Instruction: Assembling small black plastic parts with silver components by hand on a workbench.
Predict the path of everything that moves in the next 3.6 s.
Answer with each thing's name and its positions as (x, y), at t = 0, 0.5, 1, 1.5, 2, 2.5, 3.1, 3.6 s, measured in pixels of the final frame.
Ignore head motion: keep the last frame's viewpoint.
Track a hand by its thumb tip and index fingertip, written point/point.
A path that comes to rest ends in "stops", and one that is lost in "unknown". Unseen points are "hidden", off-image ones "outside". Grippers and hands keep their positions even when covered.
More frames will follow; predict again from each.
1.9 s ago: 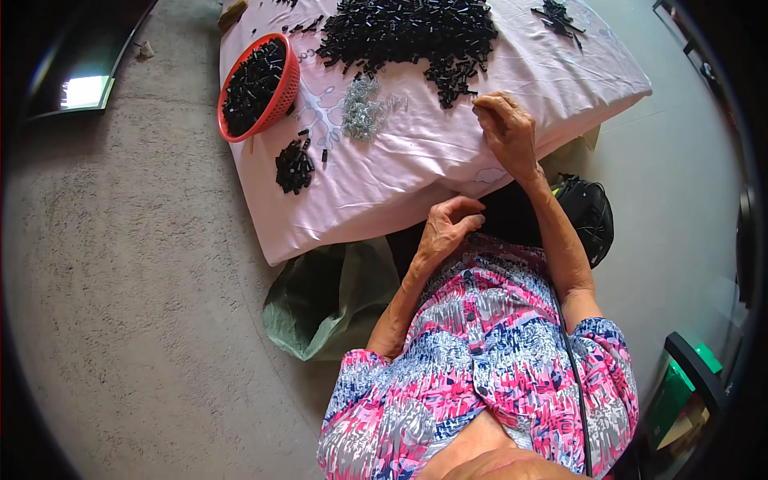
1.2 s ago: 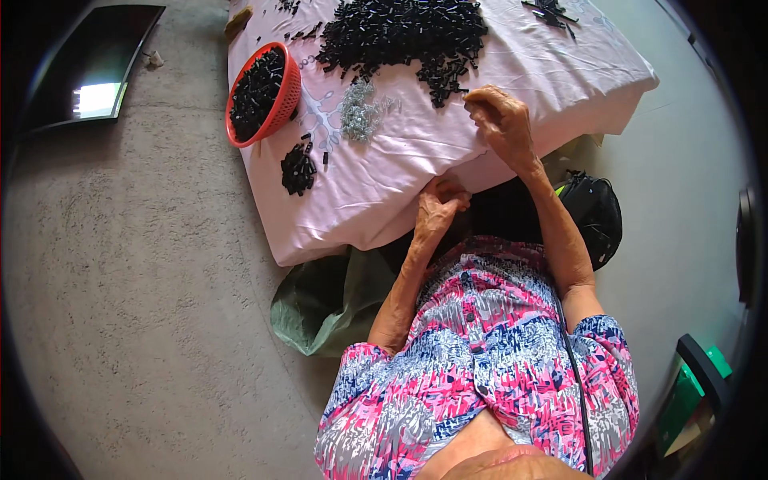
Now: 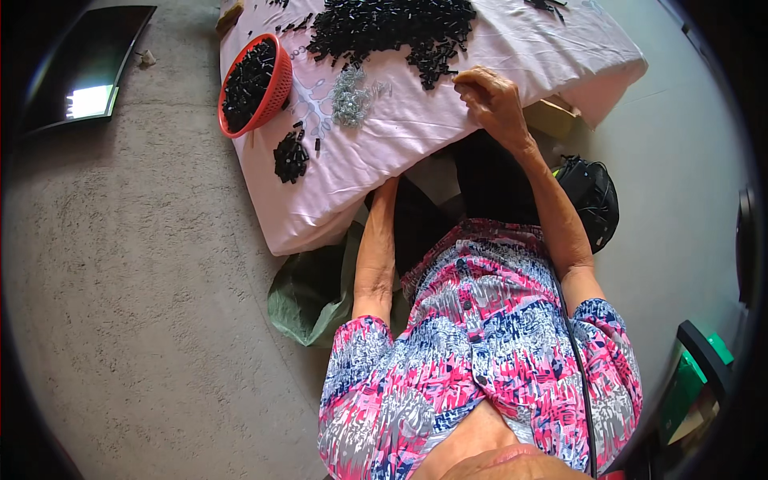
left hand: (418, 146)/(411, 133) (415, 164)/(404, 151) (415, 182)/(404, 168) (420, 233)/(421, 221) (433, 136)/(423, 117) (439, 142)/(421, 123) (433, 139)/(413, 117) (434, 138)/(410, 111)
right hand: (464, 91)/(458, 80) (469, 93)/(463, 82) (489, 101)/(481, 90) (497, 109)/(487, 97) (510, 75)/(501, 64) (470, 33)/(460, 25) (509, 87)/(500, 74) (505, 89)/(499, 77)

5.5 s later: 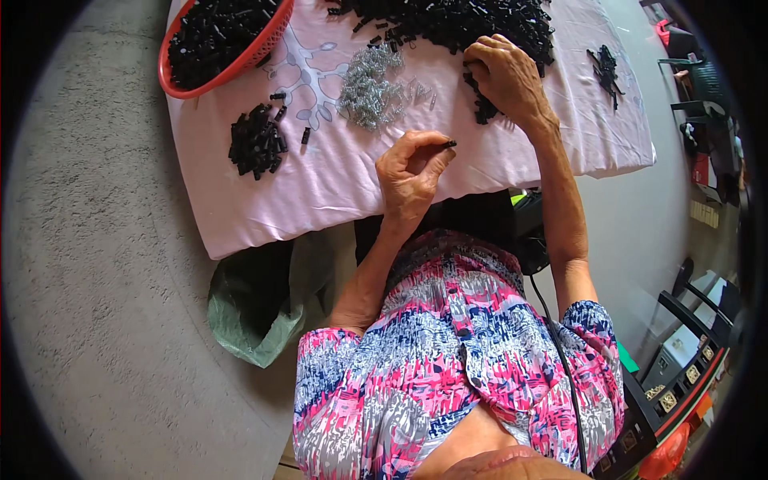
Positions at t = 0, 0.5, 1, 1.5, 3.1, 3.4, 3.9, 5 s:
small black plastic clip half: (449, 144) (455, 131) (432, 146) (409, 140) (409, 148) (412, 150) (442, 170) (447, 183)
small black plastic clip half: hidden (502, 116) (456, 128) hidden hidden (463, 149) (465, 170) (459, 184)
left hand: (453, 154)/(446, 142) (462, 139)/(461, 120) (430, 155)/(427, 140) (404, 148)/(405, 135) (402, 159)/(402, 143) (403, 160)/(405, 146) (429, 174)/(436, 161) (445, 189)/(443, 176)
right hand: (477, 62)/(471, 54) (512, 121)/(507, 108) (461, 138)/(456, 130) (443, 99)/(445, 93) (481, 149)/(460, 126) (469, 153)/(462, 138) (470, 179)/(466, 165) (467, 193)/(463, 178)

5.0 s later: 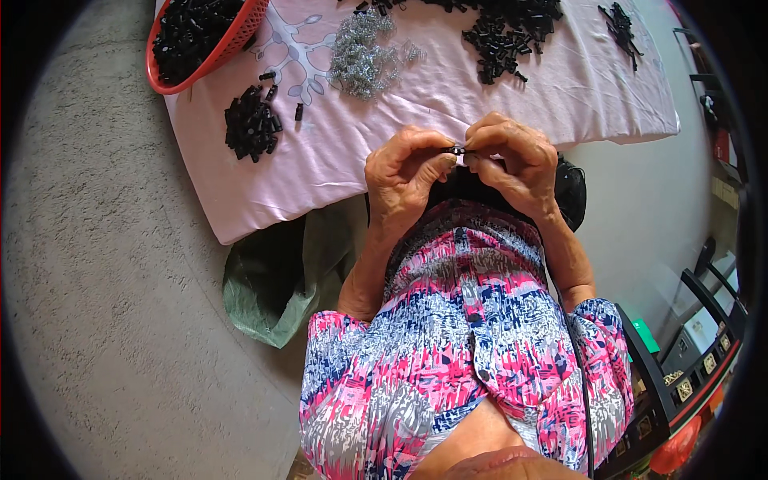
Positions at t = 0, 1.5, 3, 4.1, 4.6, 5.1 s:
small black plastic clip half: (452, 150) (452, 176) (441, 161) hidden hidden hidden
small black plastic clip half: (466, 151) (458, 175) (446, 160) hidden hidden hidden
left hand: (450, 158)/(447, 143) (440, 171)/(436, 132) (428, 164)/(420, 123) (368, 12)/(367, 6) (392, 8)/outside (425, 23)/(432, 18)
right hand: (476, 161)/(470, 144) (450, 200)/(445, 156) (439, 197)/(441, 136) (522, 105)/(522, 94) (516, 111)/(517, 99) unknown

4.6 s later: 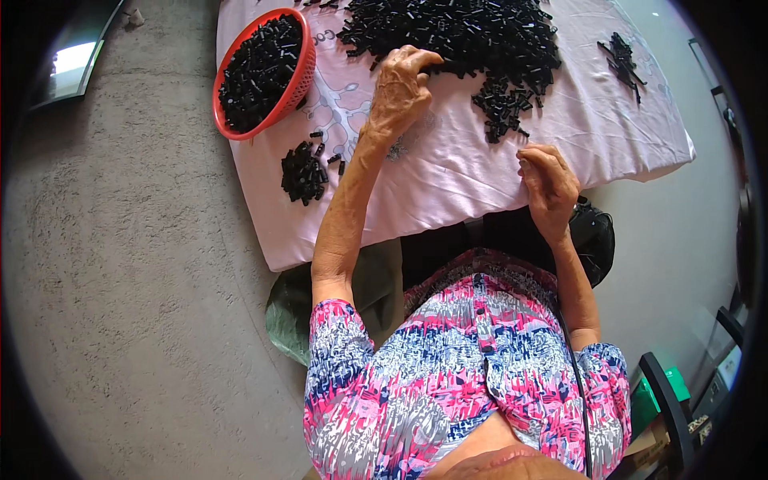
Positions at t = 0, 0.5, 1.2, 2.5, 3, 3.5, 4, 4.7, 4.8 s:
small black plastic clip half: hidden hidden hidden (435, 179) (461, 188) (460, 181) (445, 170) (452, 172) (452, 172)
small silver spring: hidden hidden hidden (456, 165) (469, 183) (463, 177) (447, 168) (455, 172) (456, 171)
left hand: (418, 75)/(432, 58) (445, 87)/(451, 82) (446, 91)/(452, 77) (432, 189)/(428, 174) (461, 199)/(452, 183) (461, 190)/(453, 178) (436, 178)/(436, 166) (443, 180)/(446, 167) (444, 179)/(446, 166)

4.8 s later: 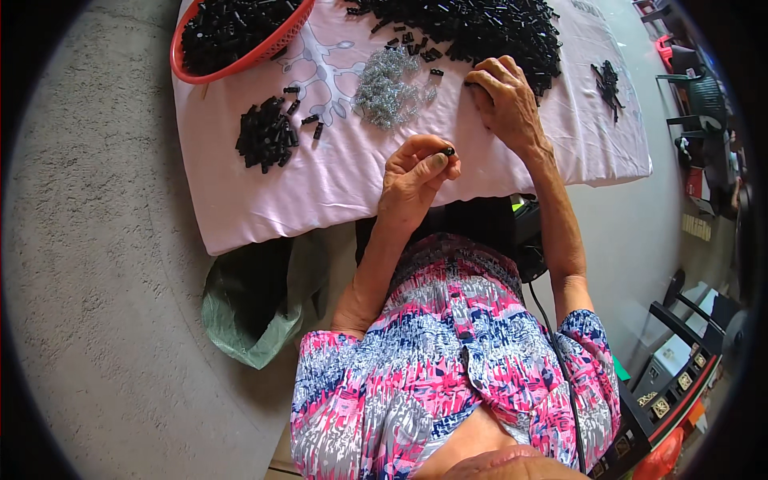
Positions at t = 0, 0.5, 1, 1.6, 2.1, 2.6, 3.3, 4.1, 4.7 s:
small black plastic clip half: (448, 151) (450, 150) (454, 157) (461, 166) (465, 175) (465, 180) (462, 194) (464, 219) (464, 223)
small silver spring: (451, 151) (453, 151) (459, 157) (468, 166) (470, 176) (471, 180) hidden hidden hidden
small black plastic clip half: (469, 84) (490, 140) (485, 160) (484, 167) (482, 176) (482, 181) (476, 194) (476, 217) (474, 221)
left hand: (437, 157)/(441, 145) (440, 159)/(443, 142) (447, 164)/(450, 149) (462, 178)/(458, 158) (464, 185)/(460, 165) (464, 191)/(462, 172) (460, 202)/(462, 184) (457, 218)/(451, 181) (454, 223)/(453, 185)
right hand: (477, 88)/(472, 76) (494, 144)/(488, 134) (488, 165)/(482, 155) (481, 177)/(480, 163) (477, 188)/(479, 174) (481, 192)/(482, 180) (470, 208)/(473, 194) (460, 243)/(464, 201) (457, 241)/(466, 206)

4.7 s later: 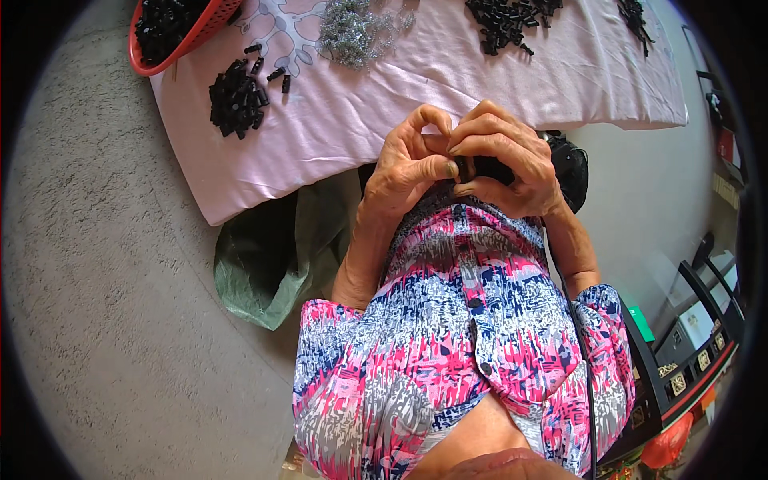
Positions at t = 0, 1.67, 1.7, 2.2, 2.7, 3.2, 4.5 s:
small black plastic clip half: hidden hidden hidden hidden (417, 92) (419, 98) (458, 100)
small silver spring: hidden hidden hidden hidden hidden (423, 14) (471, 100)
left hand: (451, 170)/(448, 123) (412, 1)/outside outside (412, 1)/outside (425, 101)/(415, 86) (424, 107)/(416, 94) (442, 107)/(446, 92)
right hand: (455, 192)/(461, 149) (562, 79)/(559, 73) (562, 79)/(558, 74) (550, 79)/(549, 74) (502, 77)/(503, 66) (432, 20)/(422, 7) (483, 108)/(483, 92)

